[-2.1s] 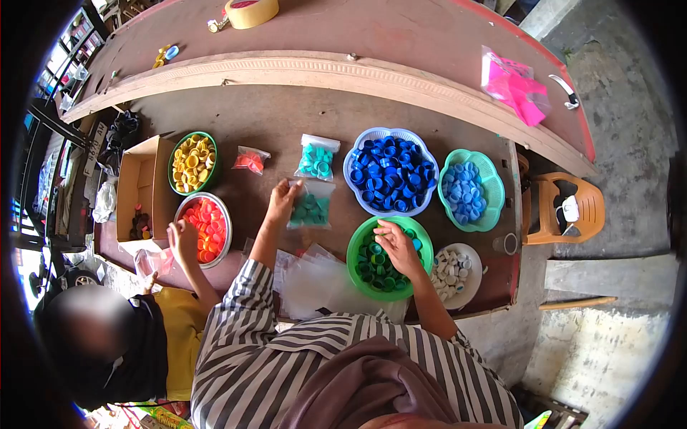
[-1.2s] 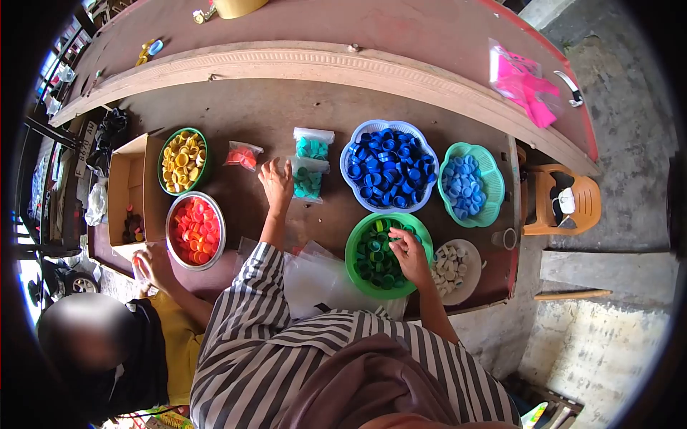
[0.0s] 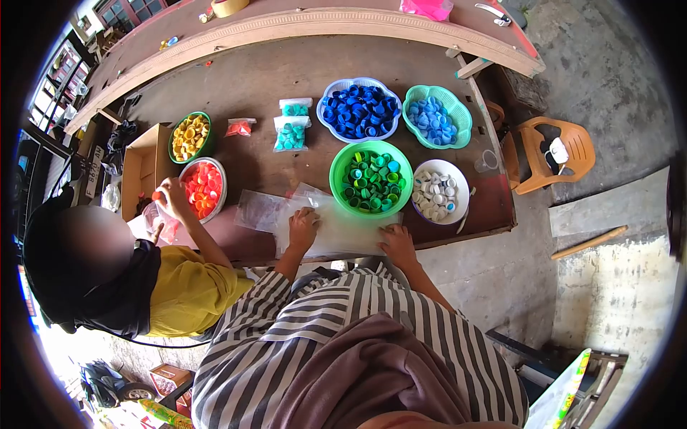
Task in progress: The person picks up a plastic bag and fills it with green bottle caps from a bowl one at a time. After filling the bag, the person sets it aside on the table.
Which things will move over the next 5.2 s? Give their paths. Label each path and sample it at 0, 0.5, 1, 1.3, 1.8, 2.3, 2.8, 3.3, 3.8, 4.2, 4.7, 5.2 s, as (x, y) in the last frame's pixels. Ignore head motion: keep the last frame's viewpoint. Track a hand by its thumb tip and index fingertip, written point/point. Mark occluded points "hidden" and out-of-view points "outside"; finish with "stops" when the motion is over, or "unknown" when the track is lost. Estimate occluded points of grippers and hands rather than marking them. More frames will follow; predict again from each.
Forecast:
clear plastic bag: (341, 227) (334, 221) (359, 215) (355, 212) (353, 200) (355, 188) (322, 158) (328, 161) (331, 153) (337, 150) (336, 165) (345, 176)
flat empty zip bag: (261, 211) (261, 211) (295, 192) (274, 185) stops
left hand: (321, 224)/(318, 217) (308, 215)/(305, 214) (343, 202)/(335, 189) (336, 219)/(329, 207) (367, 204)/(353, 196) (336, 197)/(345, 193) (301, 169)/(310, 143) (323, 171)/(327, 149) (324, 157)/(327, 140) (328, 154)/(333, 137) (325, 172)/(329, 153) (337, 182)/(341, 163)
right hand: (380, 243)/(381, 231) (374, 227)/(381, 222) (376, 197)/(385, 208) (371, 202)/(377, 206) (358, 204)/(359, 199) (377, 193)/(380, 183) (401, 167)/(403, 165) (364, 177)/(359, 163) (371, 173)/(368, 165) (376, 176)/(368, 168) (365, 176)/(362, 173) (381, 177)/(377, 171)

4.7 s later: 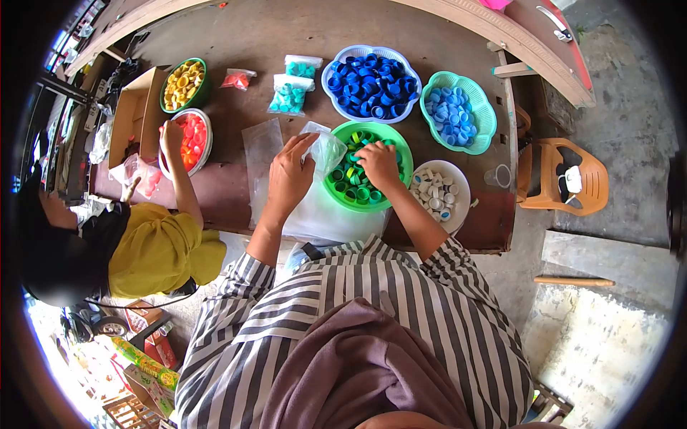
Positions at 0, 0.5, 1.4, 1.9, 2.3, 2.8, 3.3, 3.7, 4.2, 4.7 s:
clear plastic bag: (324, 149) (332, 164) (334, 131) (333, 125) (330, 153) (318, 171) (308, 153) (303, 133) (323, 124) (319, 131)
teal bottle cap: hidden (374, 162) (343, 139) (333, 139) (329, 169) (313, 181) (304, 166) (301, 143) hidden hidden
teal bottle cap: hidden hidden hidden (376, 152) (378, 152) (314, 177) (303, 155) (299, 135) hidden hidden
left hand: (308, 156)/(317, 135) (320, 170)/(329, 148) (323, 137)/(333, 117) (320, 130)/(331, 110) (317, 160)/(328, 137) (299, 179)/(310, 153) (288, 164)/(299, 136) (282, 148)/(292, 120) (302, 136)/(315, 111) (297, 145)/(310, 119)
right hand: (360, 160)/(357, 157) (373, 173)/(372, 163) (365, 150)/(369, 143) (374, 154)/(372, 150) (380, 161)/(380, 150) (366, 159)/(364, 140) (357, 172)/(354, 168) (354, 161)/(356, 156) (377, 152)/(378, 146) (368, 155)/(361, 147)

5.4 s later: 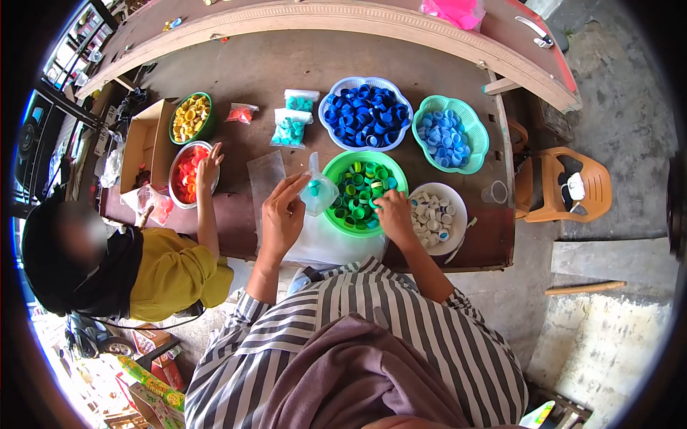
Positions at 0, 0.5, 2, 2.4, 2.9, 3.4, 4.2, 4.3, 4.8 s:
clear plastic bag: (318, 190) (316, 191) (303, 153) (313, 145) (313, 156) (312, 189) (315, 219) (315, 218) (311, 206)
left hand: (295, 201)/(307, 175) (299, 219)/(317, 202) (285, 166)/(295, 139) (295, 156)/(307, 132) (295, 168)/(308, 142) (295, 198)/(306, 172) (298, 226)/(308, 202) (299, 225)/(308, 201) (293, 214)/(302, 189)
right hand: (377, 212)/(376, 207) (381, 211)/(380, 200) (384, 176)/(385, 173) (382, 187)/(382, 189) (382, 175)/(382, 169) (381, 173)/(380, 166) (374, 196)/(370, 179) (372, 199)/(367, 182) (378, 182)/(375, 170)

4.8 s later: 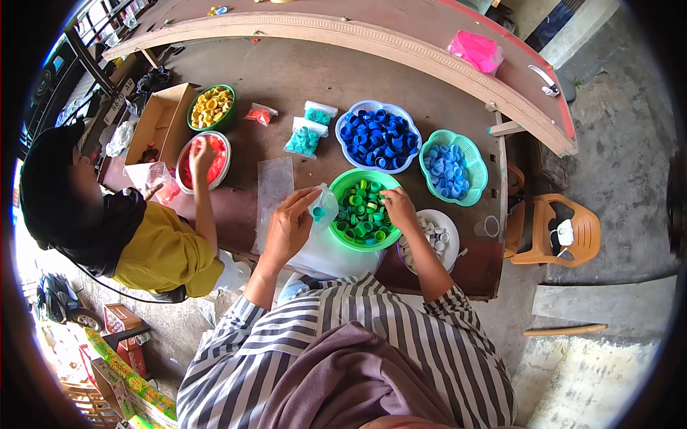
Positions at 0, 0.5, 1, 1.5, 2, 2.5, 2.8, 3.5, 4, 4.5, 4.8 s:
clear plastic bag: (323, 208) (328, 190) (332, 185) (329, 192) (325, 200) (321, 201) (321, 199) (330, 189) (335, 191) (314, 179) (307, 175)
teal bottle cap: hidden hidden hidden hidden hidden hidden (372, 220) (374, 218) (344, 188) hidden hidden
left hand: (305, 213)/(318, 191) (311, 196)/(326, 175) (316, 190)/(331, 169) (312, 196)/(326, 175) (308, 204)/(322, 184) (304, 207)/(317, 186) (304, 203)/(317, 182) (312, 193)/(326, 172) (318, 195)/(334, 174) (293, 183)/(309, 161) (284, 181)/(299, 155)
right hand: (381, 202)/(380, 190) (375, 195)/(375, 199) (390, 197)/(397, 188) (373, 230)/(369, 227) (365, 237)/(364, 233) (364, 217)/(362, 218) (366, 220)/(367, 219) (379, 215)/(381, 216) (350, 201)/(354, 187) (350, 215)/(346, 206) (352, 228)/(350, 215)

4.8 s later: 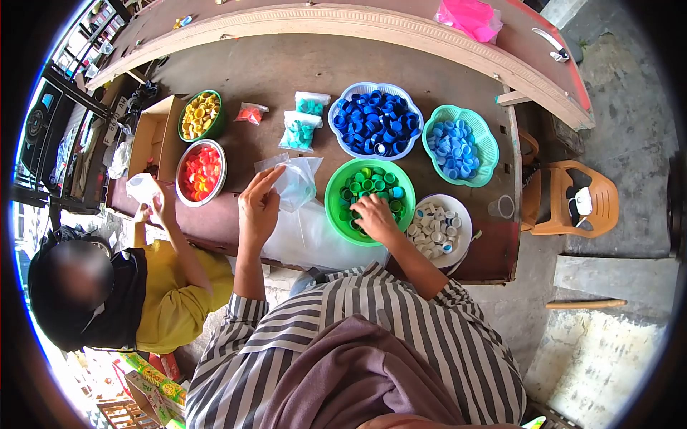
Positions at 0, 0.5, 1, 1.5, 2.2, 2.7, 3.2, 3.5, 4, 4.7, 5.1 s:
clear plastic bag: (294, 182) (295, 173) (293, 202) (259, 175) (311, 185) (312, 176) (309, 181) stops
left hand: (271, 192)/(282, 164) (267, 189)/(278, 161) (269, 222)/(264, 199) (241, 179)/(249, 151) (297, 189)/(313, 170) (298, 181)/(313, 163) (296, 189)/(310, 168) stops
right hand: (357, 222)/(353, 209) (387, 215)/(390, 198) (385, 221)/(391, 206) (390, 215)/(394, 201) (367, 210)/(366, 201) (385, 211)/(387, 205) (365, 215)/(366, 204) (369, 222)/(369, 209) (373, 221)/(375, 210) (363, 209)/(361, 201) (361, 205)/(362, 200)

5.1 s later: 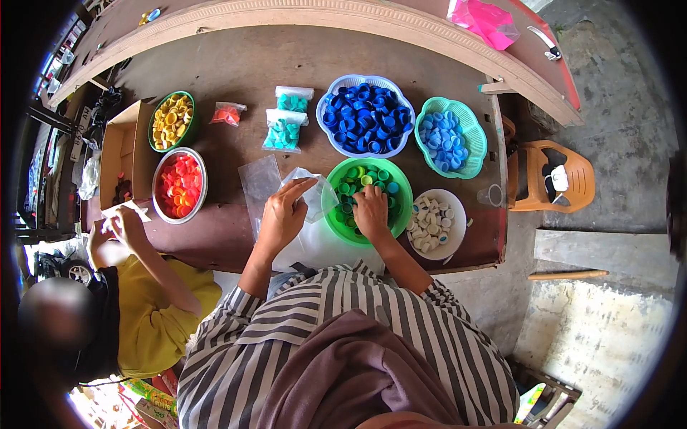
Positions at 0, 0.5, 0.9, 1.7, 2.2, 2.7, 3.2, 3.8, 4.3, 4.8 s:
clear plastic bag: (311, 194) (309, 200) (317, 199) (322, 193) (321, 190) (324, 203) (326, 211) (331, 203) (324, 205) (336, 201)
light blue bottle cap: hidden (351, 201) (377, 203) (346, 203) stops
teal bottle cap: hidden hidden hidden hidden hidden hidden (372, 198) (369, 190) (385, 191) (345, 198)
left hand: (299, 204)/(314, 182) (297, 209)/(312, 186) (301, 209)/(316, 186) (307, 198)/(324, 177) (308, 199)/(326, 178) (307, 208)/(323, 189) (307, 216)/(324, 196) (317, 214)/(335, 192) (353, 228)/(369, 208) (317, 203)/(333, 180)
right hand: (357, 205)/(358, 199) (353, 208)/(359, 197) (379, 210)/(383, 196) (375, 205)/(375, 187) (375, 199)/(382, 188) (381, 200)/(380, 196) (378, 199)/(373, 193) (363, 198)/(365, 187) (386, 198)/(391, 190) (365, 213)/(367, 197)

